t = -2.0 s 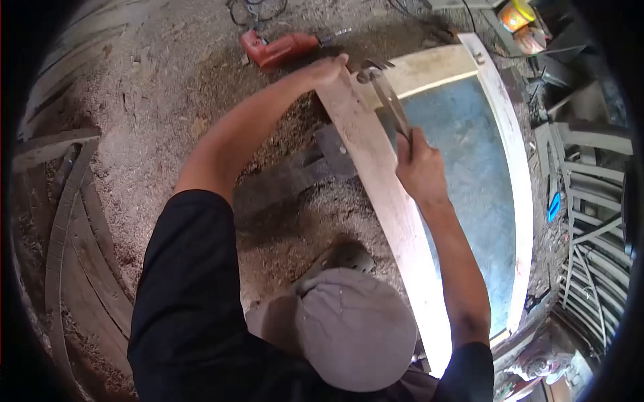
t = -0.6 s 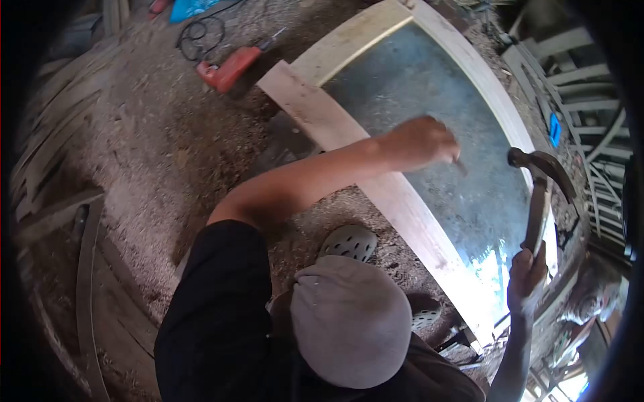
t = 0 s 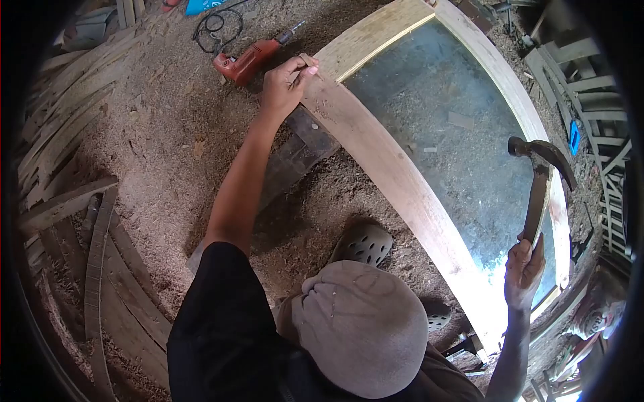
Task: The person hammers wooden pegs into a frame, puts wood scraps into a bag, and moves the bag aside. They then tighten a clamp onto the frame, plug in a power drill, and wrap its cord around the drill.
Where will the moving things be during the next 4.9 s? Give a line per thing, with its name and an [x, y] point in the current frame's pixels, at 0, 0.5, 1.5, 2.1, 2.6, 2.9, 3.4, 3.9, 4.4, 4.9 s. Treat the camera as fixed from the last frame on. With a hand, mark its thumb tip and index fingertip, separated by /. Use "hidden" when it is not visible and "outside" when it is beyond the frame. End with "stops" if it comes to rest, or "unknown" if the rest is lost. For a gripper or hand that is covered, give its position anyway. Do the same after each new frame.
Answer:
claw hammer with wooden handle: [539, 194] [531, 181] [347, 69] [343, 79] [362, 38] [341, 39] [339, 78] [417, 3] [354, 42] [339, 82]
small wooden peg: [305, 68] [305, 69] hidden hidden [319, 72] stops
left hand: [315, 68]/[313, 65] [311, 68]/[312, 66] [314, 73]/[319, 64] [295, 48]/[295, 61] [299, 59]/[292, 61] [295, 59]/[293, 57] [300, 58]/[299, 53] [294, 51]/[298, 52] [295, 50]/[298, 51] [302, 55]/[304, 49]
right hand: [527, 240]/[520, 233] [518, 230]/[511, 226] [369, 102]/[384, 97] [366, 102]/[383, 98] [363, 90]/[377, 85] [352, 90]/[368, 81] [364, 104]/[377, 101] [368, 82]/[384, 81] [364, 98]/[378, 96] [366, 111]/[377, 104]

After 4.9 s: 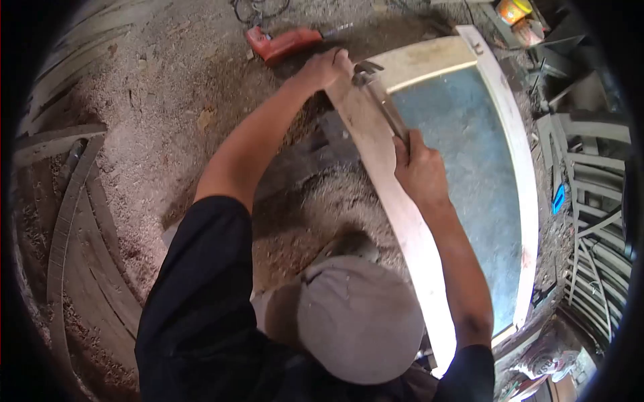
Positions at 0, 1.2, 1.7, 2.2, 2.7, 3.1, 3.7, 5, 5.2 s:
claw hammer with wooden handle: [384, 103] [567, 210] [565, 324] outside [402, 398] [357, 377] [344, 366] stops
black plastic bag: hidden hidden hidden [389, 390] [389, 390] [389, 390] [389, 390] [413, 392] [422, 390]
left hand: [345, 60]/[346, 54] [355, 54]/[355, 72] [364, 56]/[365, 79] [316, 46]/[321, 54] [344, 50]/[337, 42] [532, 196]/[541, 161] outside [421, 397]/[422, 393] outside
right hand: [400, 138]/[412, 135] [537, 244]/[534, 240] [542, 345]/[534, 345] outside outside [358, 398]/outside [348, 393]/[353, 394] outside outside

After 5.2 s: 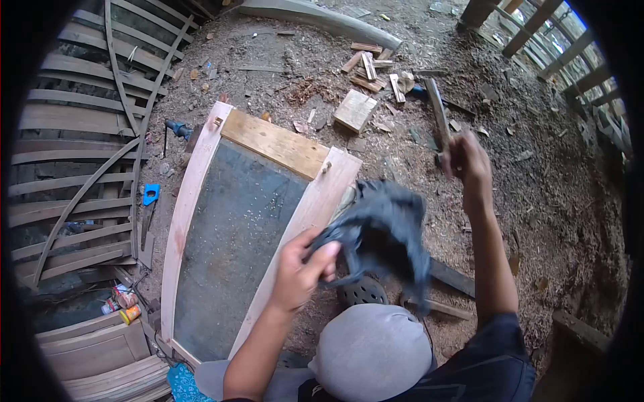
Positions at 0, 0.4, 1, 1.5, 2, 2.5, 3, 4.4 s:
black plastic bag: [377, 231] [266, 265] [237, 298] [236, 297] [241, 306] [238, 301] [237, 306] [213, 300]
bunch of wood scraps: [367, 70] [367, 70] [365, 66] [370, 58] [368, 58] [373, 41] [367, 64] [262, 296]
left hand: [332, 244]/[333, 244] [201, 284]/[209, 279] [186, 300]/[193, 302] [188, 297]/[195, 299] [192, 305]/[199, 305] [193, 311]/[199, 311] [194, 315]/[200, 317] [229, 330]/[225, 309]
right hand: [461, 131]/[446, 144] [363, 63]/[375, 51] [372, 69]/[364, 55] [372, 53]/[376, 43] [366, 59]/[379, 60] [367, 54]/[373, 48] [365, 72]/[374, 67] [256, 315]/[265, 308]

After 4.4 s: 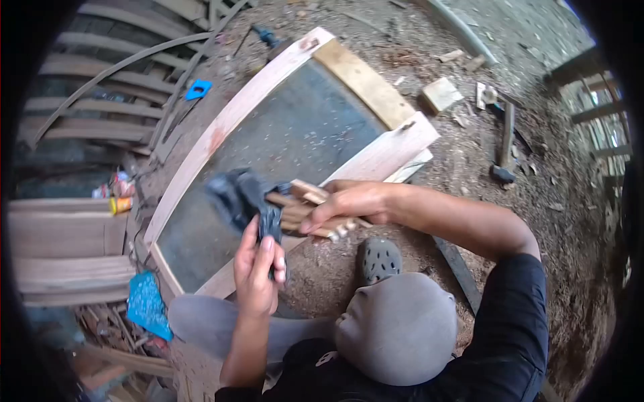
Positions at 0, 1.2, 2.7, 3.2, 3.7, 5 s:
black plastic bag: [247, 201] [333, 207] [278, 185] [285, 183] [294, 183] [266, 251]
bunch of wood scraps: [314, 212] [311, 205] [279, 198] [284, 196] hidden hidden
second bunch of wood scraps: [461, 59] [461, 59] [458, 39] [459, 39] [358, 110] hidden
left hand: [268, 234]/[268, 211] [295, 207]/[305, 205] [207, 208]/[232, 195] [214, 205]/[238, 192] [262, 213]/[265, 190] [222, 265]/[232, 234]
right hand: [309, 227]/[313, 226] [338, 208]/[339, 197] [459, 48]/[464, 43] [454, 46]/[461, 46] [342, 120]/[343, 95] [284, 226]/[268, 215]

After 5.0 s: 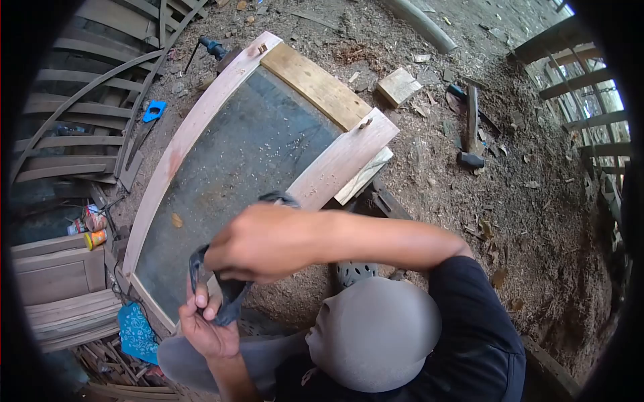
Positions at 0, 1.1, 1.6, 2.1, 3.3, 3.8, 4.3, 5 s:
black plastic bag: [229, 281] [249, 277] [254, 266] [259, 252] [240, 255] [233, 265] [227, 254] [218, 275]
bunch of wood scraps: hidden [256, 275] [260, 265] [265, 253] [250, 249] [246, 263] [240, 246] [228, 270]
square wooden block: [399, 87] [468, 232] hidden hidden hidden hidden hidden hidden
small sledgehammer: [472, 129] [472, 129] [472, 129] [472, 129] [459, 90] [475, 149] [434, 210] [439, 193]
left hand: [189, 302]/[194, 268] [194, 303]/[203, 303] unknown
right hand: [238, 259]/[221, 249] [467, 252]/[475, 221] unknown

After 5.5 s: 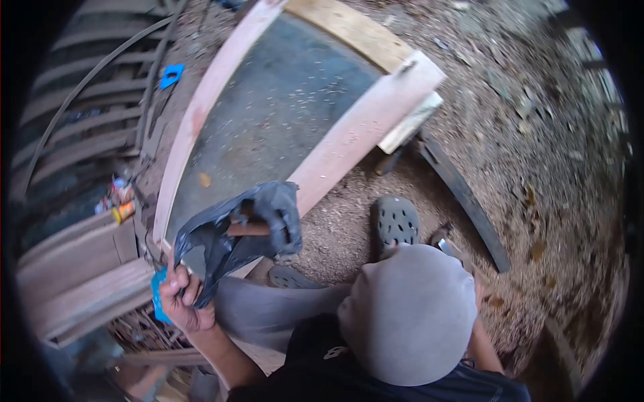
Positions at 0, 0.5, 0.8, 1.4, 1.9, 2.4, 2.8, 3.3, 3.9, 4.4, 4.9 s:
black plastic bag: [240, 231] [218, 278] [215, 266] [222, 310] outside hidden hidden hidden hidden [50, 263] [40, 226]
bunch of wood scraps: [248, 227] [218, 283] hidden hidden hidden hidden hidden hidden hidden hidden hidden
dry yellow leaf: [204, 179] [204, 179] [204, 179] [251, 152] hidden hidden hidden hidden hidden hidden hidden
left hand: [169, 281]/[176, 251] [193, 300]/[206, 253] [206, 300]/[224, 258] [223, 350]/[232, 320] outside unknown
right hand: [453, 286]/[463, 271] [464, 242]/[478, 222] [271, 169]/[267, 141] [242, 159]/[240, 154] unknown

